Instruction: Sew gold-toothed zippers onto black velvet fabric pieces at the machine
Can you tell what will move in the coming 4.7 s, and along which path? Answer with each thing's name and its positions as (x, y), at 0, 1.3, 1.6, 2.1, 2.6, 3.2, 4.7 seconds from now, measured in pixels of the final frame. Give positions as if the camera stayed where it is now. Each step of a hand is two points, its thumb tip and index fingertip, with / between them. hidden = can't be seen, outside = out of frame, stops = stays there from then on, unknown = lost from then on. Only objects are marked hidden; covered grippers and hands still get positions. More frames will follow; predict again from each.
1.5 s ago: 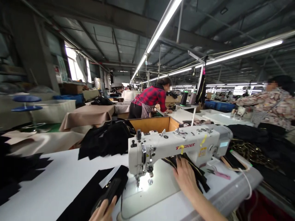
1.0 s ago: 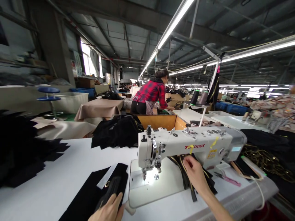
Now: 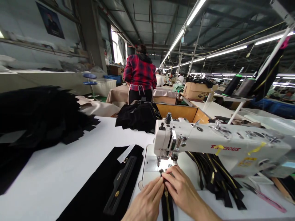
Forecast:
black velvet panel with leather trim and white label: (110, 189) (134, 184) (134, 183) (134, 182) (133, 181) (134, 181) (135, 183)
gold-toothed black zipper: (167, 201) (161, 193) (160, 192) (160, 192) (160, 192) (161, 189) (161, 190)
left hand: (151, 202)/(167, 186) (147, 181)/(159, 172) (148, 180)/(161, 172) (148, 182)/(161, 174) (148, 183)/(161, 174) (150, 179)/(164, 172) (148, 175)/(162, 171)
right hand: (170, 181)/(161, 178) (167, 187)/(158, 179) (167, 188)/(158, 179) (168, 188)/(159, 179) (168, 187)/(159, 177) (168, 182)/(159, 170) (168, 182)/(159, 169)

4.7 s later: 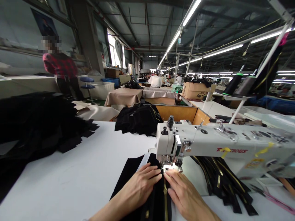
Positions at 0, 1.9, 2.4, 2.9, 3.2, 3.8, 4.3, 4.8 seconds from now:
black velvet panel with leather trim and white label: (137, 193) (136, 203) (136, 196) (137, 191) (138, 184) (140, 173) (140, 168) (140, 167)
gold-toothed black zipper: (165, 198) hidden (167, 199) (166, 197) (166, 194) (166, 187) (166, 180) (166, 178)
left hand: (151, 182)/(166, 177) outside unknown

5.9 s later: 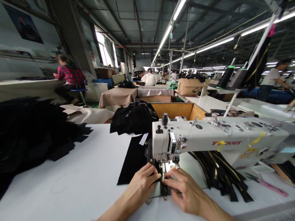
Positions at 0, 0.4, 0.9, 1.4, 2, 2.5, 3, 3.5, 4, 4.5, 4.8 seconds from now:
black velvet panel with leather trim and white label: (138, 158) (138, 156) (139, 155) (139, 155) (139, 156) (139, 155) (138, 158) (134, 171) (134, 187) (137, 194) (141, 195)
gold-toothed black zipper: (163, 167) (163, 165) (163, 163) (163, 163) (163, 164) (163, 164) (162, 166) (159, 172) (158, 171) (158, 168) (160, 169)
left hand: (157, 177)/(162, 179) (157, 174)/(162, 176) (156, 173)/(162, 176) (157, 174)/(161, 177) (158, 174)/(161, 177) (157, 173)/(160, 178) (157, 176)/(159, 182) (151, 175)/(155, 169) (152, 169)/(159, 165) (155, 172)/(161, 165) (158, 173)/(163, 170)
right hand: (173, 190)/(161, 185) (173, 189)/(161, 179) (174, 189)/(161, 175) (173, 189)/(162, 176) (173, 188)/(161, 176) (173, 187)/(161, 176) (171, 187)/(161, 181) (169, 190)/(161, 186) (169, 185)/(162, 178) (174, 175)/(167, 178) (175, 174)/(165, 172)

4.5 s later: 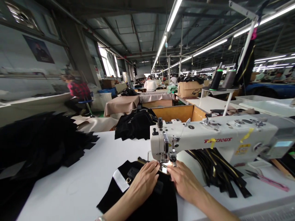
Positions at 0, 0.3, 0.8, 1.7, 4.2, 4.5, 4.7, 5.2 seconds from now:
black velvet panel with leather trim and white label: (141, 193) (144, 194) (158, 203) (190, 192) hidden hidden (190, 186) (191, 188)
gold-toothed black zipper: (159, 168) (161, 170) (161, 176) (168, 187) hidden hidden (168, 192) (166, 194)
plain black velvet panel: hidden hidden hidden hidden (116, 187) (115, 192) (114, 190) (139, 195)
left hand: (156, 173)/(162, 166) (159, 173)/(164, 170) (155, 187)/(160, 178) (169, 201)/(175, 182) (118, 207)/(122, 198) (126, 213)/(136, 191) (129, 195)/(136, 191) (156, 212)/(162, 191)

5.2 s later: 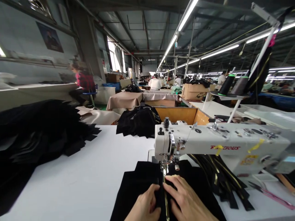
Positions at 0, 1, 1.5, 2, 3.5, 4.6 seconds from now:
black velvet panel with leather trim and white label: (191, 193) (193, 202) (193, 202) (192, 199) (192, 197) (193, 192)
plain black velvet panel: (137, 193) (132, 197) (126, 201) (132, 199) (140, 194) (139, 187)
left hand: (153, 212)/(161, 192) (152, 199)/(151, 184) (142, 212)/(153, 188) outside/(158, 191) (154, 200)/(167, 182) (155, 190)/(166, 175)
right hand: (175, 200)/(162, 186) (162, 214)/(153, 197) unknown

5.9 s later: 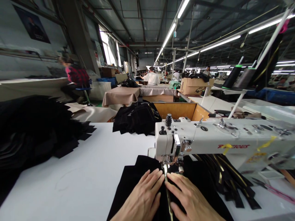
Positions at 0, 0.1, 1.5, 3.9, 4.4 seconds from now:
black velvet panel with leather trim and white label: (196, 192) (196, 191) (196, 191) hidden (198, 198)
gold-toothed black zipper: (168, 195) (168, 195) (169, 196) (170, 204) (169, 198)
plain black velvet panel: (138, 190) (138, 190) (137, 191) (138, 205) (138, 200)
left hand: (156, 192)/(167, 176) (156, 192)/(167, 176) (156, 187)/(169, 173) outside outside/(171, 218)

